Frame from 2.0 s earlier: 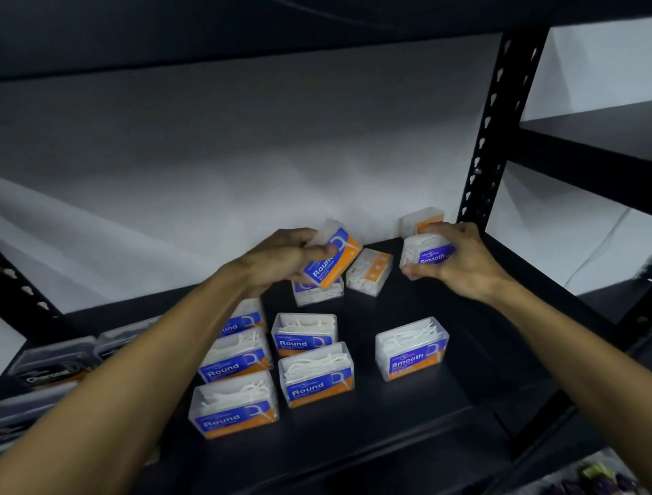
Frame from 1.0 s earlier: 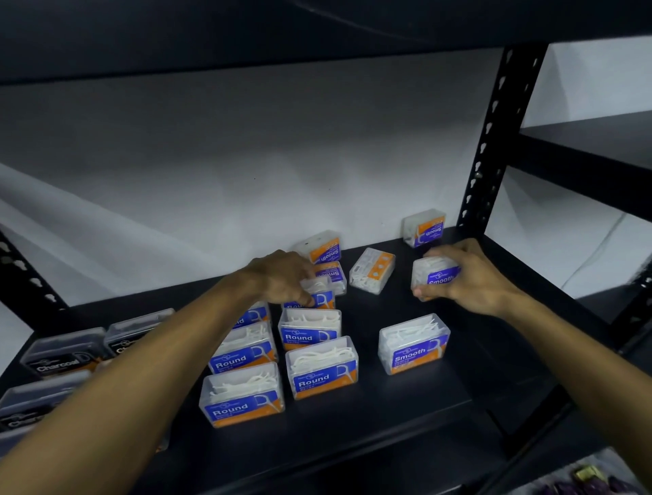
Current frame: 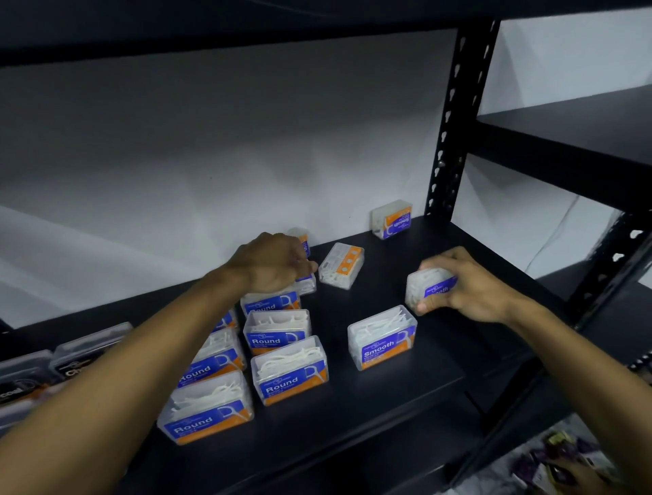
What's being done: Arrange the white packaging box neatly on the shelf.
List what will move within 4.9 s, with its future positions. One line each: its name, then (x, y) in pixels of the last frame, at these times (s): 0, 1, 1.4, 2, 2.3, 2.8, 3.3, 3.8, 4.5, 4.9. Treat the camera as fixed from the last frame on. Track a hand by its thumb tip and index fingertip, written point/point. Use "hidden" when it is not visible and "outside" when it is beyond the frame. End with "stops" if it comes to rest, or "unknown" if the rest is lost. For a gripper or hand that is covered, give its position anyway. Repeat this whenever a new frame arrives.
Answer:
Smooth floss pick box, purple and orange label: (432, 289) (439, 313) (440, 312) stops
Smooth floss pick box, purple and orange label: (304, 283) (304, 283) (304, 283) (297, 273) (296, 275) (311, 266) (327, 228) (335, 234) (361, 294) (359, 297)
Smooth floss pick box, purple and orange label: (341, 265) (341, 265) (341, 265) (338, 270) (343, 260) (373, 227) (391, 219) (396, 228) (403, 255) (406, 272)
left hand: (317, 263)/(306, 263) (401, 331)/(392, 313) (396, 299)/(382, 288) (306, 269)/(306, 257) (312, 282)/(313, 257) (331, 270)/(330, 240) (312, 202)/(316, 212) (316, 196)/(319, 234) (358, 298)/(343, 278) (356, 304)/(339, 285)
right hand: (419, 312)/(416, 276) (440, 330)/(419, 289) (428, 327)/(416, 271) (363, 274)/(315, 251) (358, 265)/(325, 247) (377, 246)/(356, 207) (395, 194)/(378, 205) (382, 212)/(383, 223) (405, 263)/(389, 249) (406, 279)/(389, 265)

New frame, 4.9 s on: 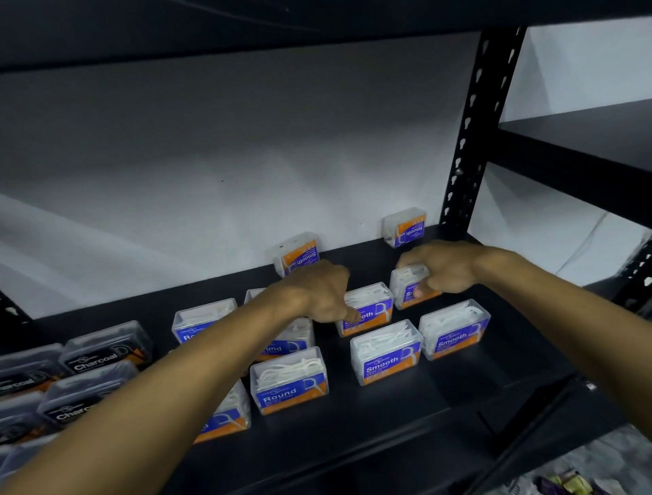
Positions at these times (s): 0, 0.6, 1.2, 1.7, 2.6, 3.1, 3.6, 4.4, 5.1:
Smooth floss pick box, purple and orange label: (297, 255) (297, 255) (299, 253) (299, 252) (306, 225) (334, 227) (354, 266) (354, 274) (353, 274)
Smooth floss pick box, purple and orange label: (404, 228) (404, 228) (404, 228) (389, 227) (396, 224) (401, 214) (399, 241) (398, 261) (398, 264)
left hand: (361, 316)/(345, 295) (360, 315)/(344, 295) (334, 246)/(309, 243) (299, 256)/(280, 245) (306, 224)/(293, 206) (340, 217)/(330, 199) (359, 271)/(352, 251) (361, 281)/(351, 263) (354, 280)/(343, 260)
right hand: (415, 292)/(398, 276) (413, 304)/(394, 285) (391, 267)/(385, 249) (395, 235)/(377, 214) (394, 226)/(377, 215) (406, 203)/(398, 182) (413, 241)/(400, 223) (414, 263)/(399, 247) (408, 251)/(402, 242)

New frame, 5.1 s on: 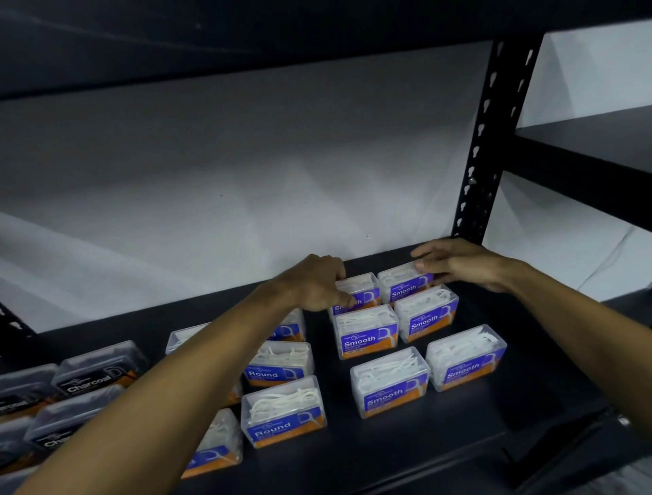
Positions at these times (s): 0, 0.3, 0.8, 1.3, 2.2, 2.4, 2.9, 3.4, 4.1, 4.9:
Smooth floss pick box, purple and orange label: (390, 382) (390, 382) (390, 382) (390, 382) (390, 382) (390, 382) (390, 382) (390, 382) (390, 382) (378, 353)
Smooth floss pick box, purple and orange label: (467, 357) (467, 357) (467, 357) (467, 357) (467, 357) (467, 357) (467, 357) (467, 357) (467, 357) (452, 346)
Smooth floss pick box, purple and orange label: (366, 331) (366, 331) (366, 331) (366, 331) (368, 328) (366, 321) (366, 315) (365, 314) stops
Smooth floss pick box, purple and orange label: (426, 312) (426, 312) (426, 312) (426, 312) (425, 312) (421, 307) (418, 301) stops
left hand: (357, 300)/(346, 277) (355, 294)/(345, 272) (354, 293)/(347, 279) (356, 295)/(349, 281) (369, 334)/(361, 302) (370, 325)/(359, 291) (368, 321)/(359, 285) (367, 319)/(358, 283) (408, 330)/(386, 308) (372, 361)/(373, 318)
right hand: (416, 269)/(410, 257) (417, 263)/(416, 252) (412, 267)/(411, 260) (413, 269)/(410, 263) (434, 315)/(415, 284) (429, 309)/(412, 278) (423, 304)/(410, 270) (424, 305)/(412, 271) (440, 316)/(428, 293) (458, 359)/(444, 318)

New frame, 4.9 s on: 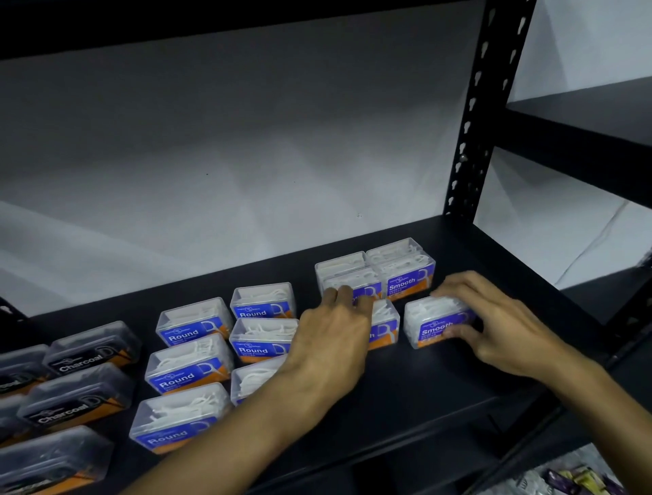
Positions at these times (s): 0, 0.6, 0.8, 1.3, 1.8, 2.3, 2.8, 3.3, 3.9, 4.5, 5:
Smooth floss pick box, purple and orange label: (367, 328) (365, 312) (365, 311) (365, 308) (364, 309) (365, 311) (362, 312) (365, 316) (370, 327) (376, 335) (374, 335)
Smooth floss pick box, purple and orange label: (439, 319) (422, 298) (418, 295) (416, 293) (420, 292) (421, 292) (420, 294) (423, 298) (431, 309) (439, 320) (441, 318)
Smooth floss pick box, purple and orange label: (352, 286) (352, 286) (352, 286) (352, 286) (352, 286) (355, 283) (357, 284) (359, 289) (365, 299) (370, 307) (362, 307)
Smooth floss pick box, purple and orange label: (407, 276) (407, 276) (407, 276) (407, 276) (407, 276) (406, 268) (407, 270) (411, 274) (417, 284) (423, 291) (427, 289)
Smooth floss pick box, purple and orange label: (340, 267) (340, 267) (340, 267) (340, 267) (340, 267) (342, 265) (344, 267) (347, 272) (351, 280) (356, 287) (352, 287)
Smooth floss pick box, purple and orange label: (393, 253) (393, 253) (393, 253) (393, 253) (393, 253) (393, 251) (395, 254) (398, 257) (403, 265) (410, 272) (414, 270)
left hand: (360, 335)/(361, 293) (344, 373)/(347, 325) (347, 371)/(348, 325) (350, 361)/(346, 314) (379, 325)/(316, 242) (370, 318)/(311, 265) (370, 316)/(313, 263) (370, 322)/(315, 268) (375, 334)/(319, 277) (384, 345)/(324, 281) (397, 344)/(320, 266)
right hand: (445, 332)/(432, 292) (431, 309)/(424, 276) (428, 307)/(421, 275) (424, 306)/(421, 273) (423, 310)/(443, 231) (425, 309)/(418, 246) (427, 309)/(415, 255) (429, 316)/(416, 257) (437, 325)/(420, 266) (444, 337)/(428, 273) (447, 337)/(447, 253)

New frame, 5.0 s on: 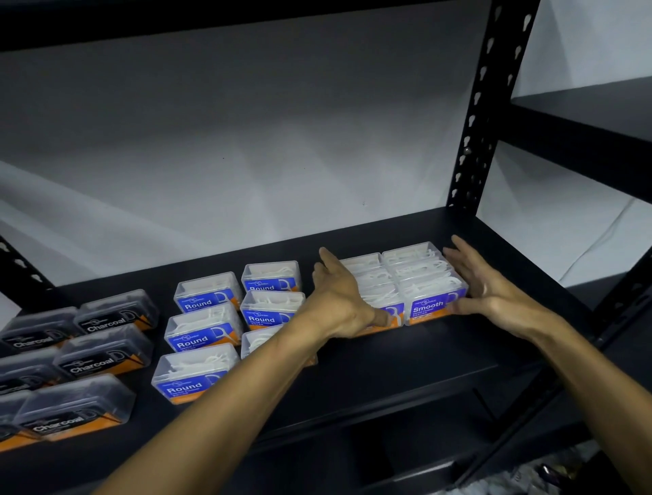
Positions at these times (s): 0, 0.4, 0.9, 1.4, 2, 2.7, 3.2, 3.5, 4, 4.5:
Round floss pick box, blue and orange label: (271, 277) (271, 277) (271, 277) (271, 277) (271, 277) (258, 285) (256, 285) (242, 282) stops
Round floss pick box, blue and orange label: (272, 309) (272, 309) (261, 312) (262, 314) (271, 313) (271, 313) (271, 313) (271, 313) (264, 313) (258, 309)
Round floss pick box, blue and orange label: (208, 293) (208, 293) (208, 293) (208, 293) (208, 293) (206, 291) (201, 291) (178, 293) stops
left hand: (394, 317)/(326, 245) (303, 257)/(287, 229) (192, 326)/(198, 298) (182, 332)/(192, 305) (189, 291)/(190, 263) (200, 294)/(207, 285) (202, 295)/(207, 282) (203, 297)/(205, 269) (204, 320)/(210, 286) (205, 317)/(209, 284)
right hand: (441, 314)/(445, 238) (353, 281)/(342, 248) (258, 310)/(264, 285) (260, 313)/(256, 290) (246, 280)/(252, 259) (252, 287)/(249, 278) (254, 285)/(247, 258) (246, 273)/(241, 252) (261, 314)/(253, 283) (257, 308)/(251, 277)

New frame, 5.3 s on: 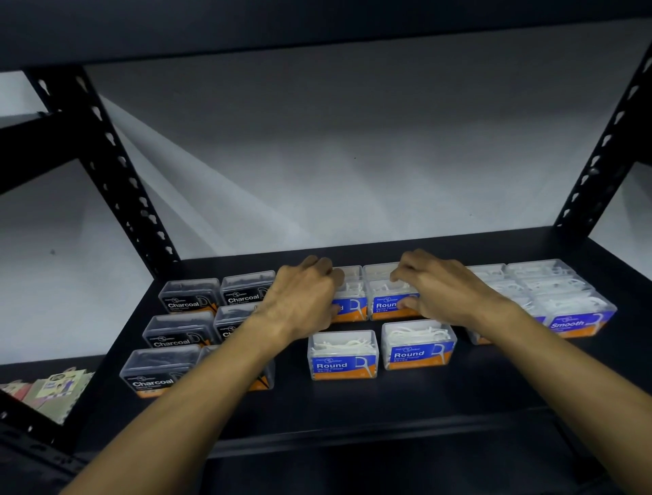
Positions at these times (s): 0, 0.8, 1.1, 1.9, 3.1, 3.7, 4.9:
Round floss pick box, blue and orange label: (419, 345) (414, 344) (412, 341) (403, 323) stops
Round floss pick box, blue and orange label: (343, 355) (346, 352) (343, 335) (343, 323) stops
left hand: (344, 303)/(343, 272) (338, 383)/(337, 338) (328, 374)/(333, 322) (330, 359)/(334, 321) (334, 361)/(334, 316) (353, 343)/(315, 248) (353, 335)/(313, 261)
right hand: (393, 300)/(383, 267) (413, 374)/(416, 319) (418, 364)/(417, 322) (408, 345)/(410, 306) (404, 340)/(406, 299) (399, 329)/(409, 244) (402, 322)/(413, 261)

